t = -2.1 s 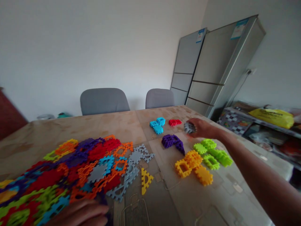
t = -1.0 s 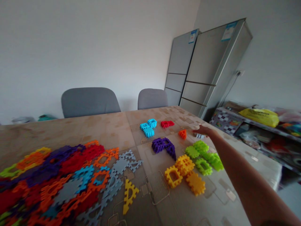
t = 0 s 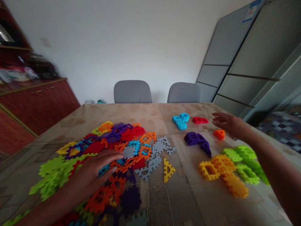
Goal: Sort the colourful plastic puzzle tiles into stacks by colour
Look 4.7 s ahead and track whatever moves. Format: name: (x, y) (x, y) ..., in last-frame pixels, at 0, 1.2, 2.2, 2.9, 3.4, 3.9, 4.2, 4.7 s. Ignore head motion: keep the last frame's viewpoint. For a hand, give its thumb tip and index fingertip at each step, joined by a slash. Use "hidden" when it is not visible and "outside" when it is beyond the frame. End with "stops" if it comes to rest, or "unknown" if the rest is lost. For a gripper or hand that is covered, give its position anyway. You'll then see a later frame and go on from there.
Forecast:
solid grey square tile: (129, 151) (126, 153) hidden outside outside outside outside (145, 225)
left hand: (117, 165)/(123, 156) (122, 160)/(130, 144) outside/(153, 201) (129, 205)/(133, 195) unknown
right hand: (213, 122)/(210, 117) (163, 150)/(151, 144) (159, 151)/(154, 129) (154, 206)/(139, 182) (159, 180)/(148, 167) (156, 169)/(147, 149) (154, 171)/(145, 147) (164, 175)/(145, 147)

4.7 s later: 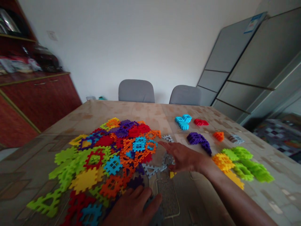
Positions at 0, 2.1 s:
left hand: (148, 211)/(159, 197) (135, 218)/(142, 205)
right hand: (170, 169)/(154, 143) outside/(142, 190)

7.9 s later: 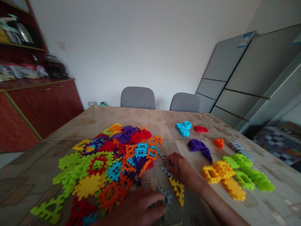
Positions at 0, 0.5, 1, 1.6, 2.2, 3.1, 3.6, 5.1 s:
grey triangle tile: (162, 196) (158, 206) (154, 203) (151, 218) (151, 218) (151, 218) (151, 218) (151, 224)
grey triangle tile: (166, 172) (166, 172) (170, 171) (162, 204) (164, 201) (167, 202) (169, 204) (155, 219)
grey triangle tile: (168, 162) (166, 158) (176, 169) (172, 172) stops
left hand: (156, 217)/(165, 212) (148, 197)/(165, 188) (146, 211)/(162, 193) (142, 166)/(149, 166) (140, 180)/(149, 176) (155, 215)/(165, 202) (163, 200)/(174, 203) outside/(165, 212)
right hand: (169, 166)/(165, 161) (164, 162)/(163, 156) (176, 174)/(172, 167) (164, 221)/(146, 195) (165, 188)/(154, 186) (182, 172)/(176, 170) (182, 172)/(176, 168) (180, 176)/(171, 171)

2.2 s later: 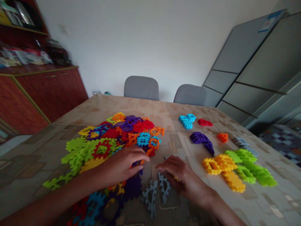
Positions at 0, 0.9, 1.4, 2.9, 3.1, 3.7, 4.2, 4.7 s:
grey triangle tile: (150, 196) (150, 196) (150, 196) (151, 204) (151, 202) (153, 203) (153, 203) (150, 200)
grey triangle tile: (164, 186) (167, 188) (168, 189) (154, 201) (157, 202) (160, 199) (161, 192) (154, 198)
left hand: (142, 166)/(150, 163) (155, 198)/(165, 187) (163, 185)/(173, 189) (146, 215)/(164, 196) (148, 214)/(163, 193) (156, 212)/(168, 195) (154, 207)/(171, 190) (137, 208)/(156, 189)
right hand: (165, 175)/(155, 172) (182, 162)/(177, 160) (183, 162)/(177, 158) (180, 165)/(171, 160) (180, 165)/(171, 159) (180, 165)/(171, 152) (183, 165)/(173, 147) (183, 167)/(175, 146)

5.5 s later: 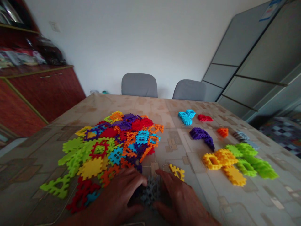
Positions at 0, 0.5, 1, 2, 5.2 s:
grey triangle tile: (150, 193) (148, 194) (149, 197) (150, 192) (259, 150)
left hand: (141, 206)/(144, 191) (137, 202)/(146, 188) stops
right hand: (161, 209)/(154, 173) (156, 212)/(146, 188) (152, 221)/(145, 174) (160, 202)/(154, 198) (254, 149)/(257, 149)

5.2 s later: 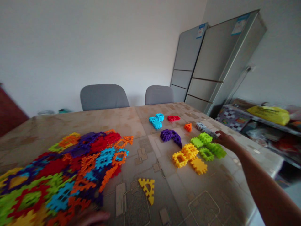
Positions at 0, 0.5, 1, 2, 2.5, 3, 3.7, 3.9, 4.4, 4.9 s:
grey triangle tile: (216, 136) hidden hidden (207, 143) stops
yellow triangle tile: (148, 188) (148, 188) (148, 188) (148, 188) (144, 193) (132, 174) (125, 167) stops
solid purple square tile: hidden outside (86, 225) (101, 223) (113, 208) stops
right hand: (212, 135)/(215, 135) (189, 139)/(185, 134) outside outside/(100, 217) (137, 211)/(128, 188) (139, 181)/(130, 169) (110, 184)/(97, 183) (106, 185)/(103, 182) (113, 201)/(91, 193) outside

